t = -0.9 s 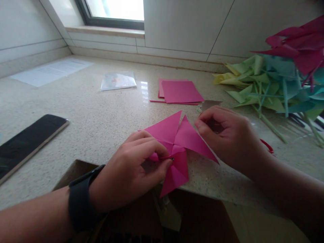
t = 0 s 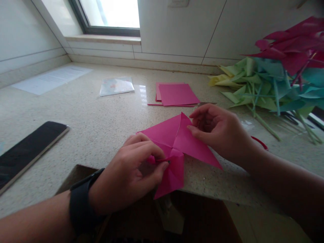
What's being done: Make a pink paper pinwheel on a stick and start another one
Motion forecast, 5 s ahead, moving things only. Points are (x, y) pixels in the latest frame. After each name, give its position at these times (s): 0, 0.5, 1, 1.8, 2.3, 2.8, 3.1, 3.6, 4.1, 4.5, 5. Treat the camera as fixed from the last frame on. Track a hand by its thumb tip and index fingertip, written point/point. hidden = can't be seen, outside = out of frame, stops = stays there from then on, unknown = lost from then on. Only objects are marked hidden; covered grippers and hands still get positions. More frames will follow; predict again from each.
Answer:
pink paper pinwheel with a metal tack: (173, 148) (171, 151) (170, 151) (170, 155) (172, 152) (172, 151) (171, 151) (170, 152) stops
left hand: (162, 163)/(164, 166) (163, 161)/(166, 163) (163, 162)/(166, 164) (163, 163)/(166, 165) (163, 166)/(166, 164) (161, 167)/(166, 164) (163, 166)/(168, 165) (163, 166)/(170, 165) (162, 167)/(169, 166) (164, 165)/(169, 163) (160, 164)/(167, 154)
right hand: (188, 128)/(190, 120) (190, 136)/(186, 140) (185, 145)/(181, 146) (189, 149)/(175, 147) (182, 156)/(186, 153) (183, 153)/(185, 150) (182, 157)/(183, 153) (180, 162)/(178, 159) (180, 162)/(178, 161) (181, 165)/(178, 164) (179, 159)/(174, 152)

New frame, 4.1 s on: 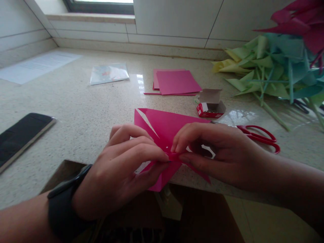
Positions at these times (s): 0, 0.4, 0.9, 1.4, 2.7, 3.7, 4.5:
pink paper pinwheel with a metal tack: (167, 146) (167, 146) (168, 148) (168, 153) (169, 124) (165, 120) (172, 130)
left hand: (159, 162)/(167, 161) (161, 159)/(166, 158) (157, 158)/(164, 147) (159, 162)/(166, 144) (161, 131)/(162, 136) (155, 126)/(155, 132) (156, 135)/(151, 145)
right hand: (179, 157)/(177, 155) (181, 159)/(178, 159) (179, 153)/(173, 145) (173, 165)/(170, 153) (169, 134)/(176, 129) (233, 97)/(236, 91) (196, 103)/(203, 103)

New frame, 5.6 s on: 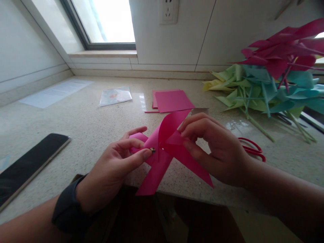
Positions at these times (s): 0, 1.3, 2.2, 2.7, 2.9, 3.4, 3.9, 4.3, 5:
pink paper pinwheel with a metal tack: (163, 147) (162, 152) (162, 156) (163, 157) (163, 157) (163, 155) (164, 155) (162, 155) (165, 160)
left hand: (153, 148)/(149, 157) (155, 156)/(152, 162) (155, 157)/(154, 159) (161, 155)/(161, 159) (161, 156)/(162, 158) (163, 159)/(164, 159) (160, 160)/(159, 161) (159, 164)/(156, 163) (161, 173)/(157, 167)
right hand: (186, 144)/(182, 141) (180, 154)/(179, 155) (171, 156)/(171, 156) (168, 156)/(163, 156) (166, 159)/(163, 157) (167, 161)/(164, 158) (178, 158)/(166, 154) (177, 158)/(171, 161) (174, 163)/(174, 168)

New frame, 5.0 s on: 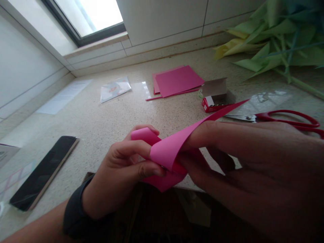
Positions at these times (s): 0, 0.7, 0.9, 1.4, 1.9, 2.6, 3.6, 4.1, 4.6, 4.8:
pink paper pinwheel with a metal tack: (169, 154) (169, 153) (168, 153) (168, 153) (168, 153) (168, 153) (167, 151) (165, 146) stops
left hand: (165, 171)/(159, 165) (165, 170)/(159, 167) (163, 170)/(158, 166) (165, 170)/(159, 166) (163, 168)/(158, 166) (164, 169)/(158, 169) (162, 165)/(158, 163) (167, 155)/(161, 145) (166, 154)/(160, 159) (167, 155)/(160, 158)
right hand: (182, 157)/(182, 164) (181, 160)/(184, 173) (183, 155)/(169, 162) (177, 158)/(169, 162) (176, 155)/(176, 163) (177, 149)/(175, 162) (180, 165)/(175, 164) (179, 162)/(180, 163) (175, 157)/(178, 158) (175, 157)/(181, 157)

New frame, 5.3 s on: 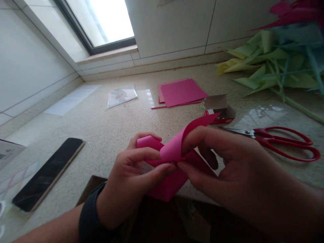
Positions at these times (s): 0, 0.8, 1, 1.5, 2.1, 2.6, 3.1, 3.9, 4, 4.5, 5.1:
pink paper pinwheel with a metal tack: (174, 155) (173, 157) (172, 158) (172, 158) (174, 156) (174, 145) (174, 143) (175, 145) (175, 145) (176, 147) (177, 138)
left hand: (175, 167)/(168, 165) (175, 173)/(170, 169) (176, 172)/(171, 170) (172, 171)/(170, 168) (170, 168)/(171, 168) (164, 159)/(172, 159) (166, 159)/(172, 154) (165, 160)/(169, 157) (165, 160)/(170, 158) (167, 162)/(170, 158) (169, 166)/(127, 136)
right hand: (181, 166)/(179, 162) (185, 174)/(179, 170) (183, 178)/(179, 174) (179, 166)/(177, 162) (185, 167)/(182, 169) (186, 158)/(180, 147) (186, 157)/(177, 148) (186, 157)/(183, 148) (185, 157)/(183, 150) (187, 157)/(186, 155) (185, 152)/(189, 146)

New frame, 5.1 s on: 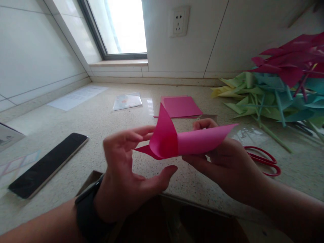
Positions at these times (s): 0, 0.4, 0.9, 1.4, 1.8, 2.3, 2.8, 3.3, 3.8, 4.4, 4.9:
pink paper pinwheel with a metal tack: (177, 144) (183, 156) (184, 161) (190, 163) (191, 166) (184, 164) (174, 157) (173, 156) (169, 151) (164, 151) (171, 159)
left hand: (170, 164)/(147, 137) (175, 175)/(177, 160) (176, 178)/(177, 169) (176, 181)/(181, 165) (182, 180)/(186, 164) (178, 182)/(182, 168) (181, 171)/(182, 161) (178, 159)/(175, 162) (170, 153)/(167, 155) (166, 152)/(163, 152) (175, 166)/(170, 168)
right hand: (182, 155)/(186, 151) (185, 163)/(188, 158) (185, 159)/(184, 161) (185, 160)/(183, 155) (187, 161)/(188, 159) (185, 161)/(202, 141) (177, 161)/(177, 153) (176, 160)/(173, 157) (189, 144)/(190, 147) (182, 150)/(187, 146) (178, 170)/(177, 161)

